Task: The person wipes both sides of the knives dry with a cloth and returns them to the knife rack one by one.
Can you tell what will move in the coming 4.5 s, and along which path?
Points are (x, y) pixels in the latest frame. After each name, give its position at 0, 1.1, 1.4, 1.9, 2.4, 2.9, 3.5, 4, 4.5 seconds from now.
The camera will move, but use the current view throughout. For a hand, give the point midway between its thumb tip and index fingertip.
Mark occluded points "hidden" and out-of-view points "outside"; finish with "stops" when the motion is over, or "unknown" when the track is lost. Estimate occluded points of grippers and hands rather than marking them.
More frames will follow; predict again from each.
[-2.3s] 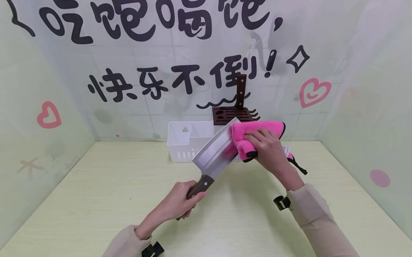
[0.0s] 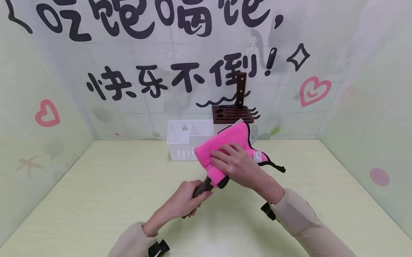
cleaver with wooden handle: (210, 178) (213, 166) (212, 165) (211, 165) (210, 165) (210, 165) (209, 164) (205, 168) (205, 167)
pink cloth with black trim: (224, 149) (239, 134) (243, 133) (249, 131) (250, 132) (240, 141) (232, 145) (226, 148) (226, 148)
left hand: (203, 196) (201, 195) (201, 196) (199, 195) (199, 195) (199, 194) (199, 191) (197, 188) (196, 188)
right hand: (208, 160) (224, 142) (228, 139) (233, 136) (232, 138) (223, 148) (217, 154) (211, 160) (212, 159)

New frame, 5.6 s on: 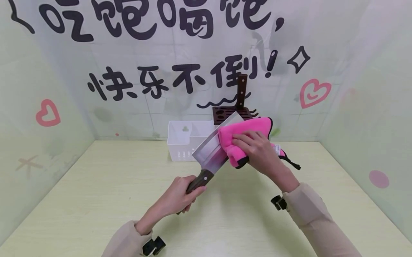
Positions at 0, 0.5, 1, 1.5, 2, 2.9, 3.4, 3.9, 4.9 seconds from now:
pink cloth with black trim: (243, 137) (253, 135) (257, 134) (257, 136) (251, 142) (238, 152) (233, 155) (233, 153) (248, 140)
right hand: (228, 146) (236, 141) (239, 140) (239, 141) (233, 146) (222, 160) (218, 164) (218, 163) (231, 145)

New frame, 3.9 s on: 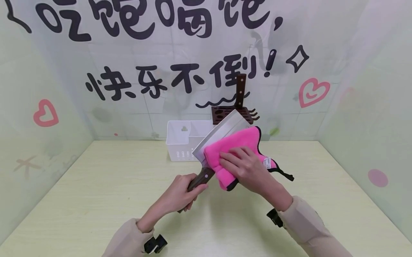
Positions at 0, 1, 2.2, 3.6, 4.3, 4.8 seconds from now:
cleaver with wooden handle: (207, 165) (211, 163) (215, 166) (210, 175) (208, 174) (210, 168)
pink cloth with black trim: (232, 153) (247, 140) (256, 131) (229, 148) (227, 151) (231, 149)
right hand: (217, 163) (230, 145) (237, 138) (211, 156) (211, 160) (216, 159)

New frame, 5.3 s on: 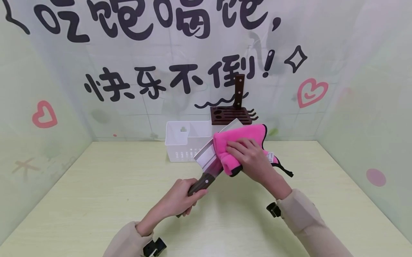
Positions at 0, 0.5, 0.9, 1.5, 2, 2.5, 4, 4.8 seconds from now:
pink cloth with black trim: (238, 144) (248, 141) (253, 137) (258, 134) (257, 134) (266, 135) (252, 132) (244, 138)
left hand: (198, 195) (198, 198) (195, 199) (194, 197) (196, 196) (198, 196) (200, 186) (199, 182)
right hand: (222, 152) (231, 145) (237, 144) (244, 140) (250, 136) (261, 132) (241, 136) (228, 143)

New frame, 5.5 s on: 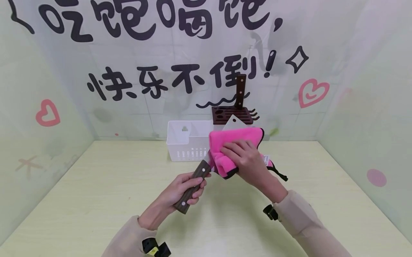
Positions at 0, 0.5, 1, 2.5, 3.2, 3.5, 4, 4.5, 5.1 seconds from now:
pink cloth with black trim: (236, 147) (231, 152) (231, 152) (249, 136) (256, 132) (258, 133) (254, 136) (247, 142) (239, 147)
right hand: (217, 154) (211, 161) (212, 161) (233, 143) (240, 138) (241, 138) (236, 141) (229, 146) (220, 152)

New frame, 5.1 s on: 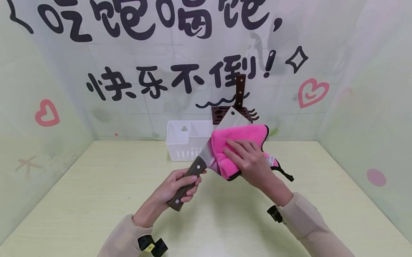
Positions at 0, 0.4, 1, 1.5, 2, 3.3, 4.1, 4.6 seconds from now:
pink cloth with black trim: (239, 147) (236, 149) (230, 153) (230, 154) (231, 154) (247, 145) (256, 139) (258, 138)
right hand: (220, 152) (217, 155) (212, 163) (213, 163) (214, 164) (232, 152) (242, 144) (242, 142)

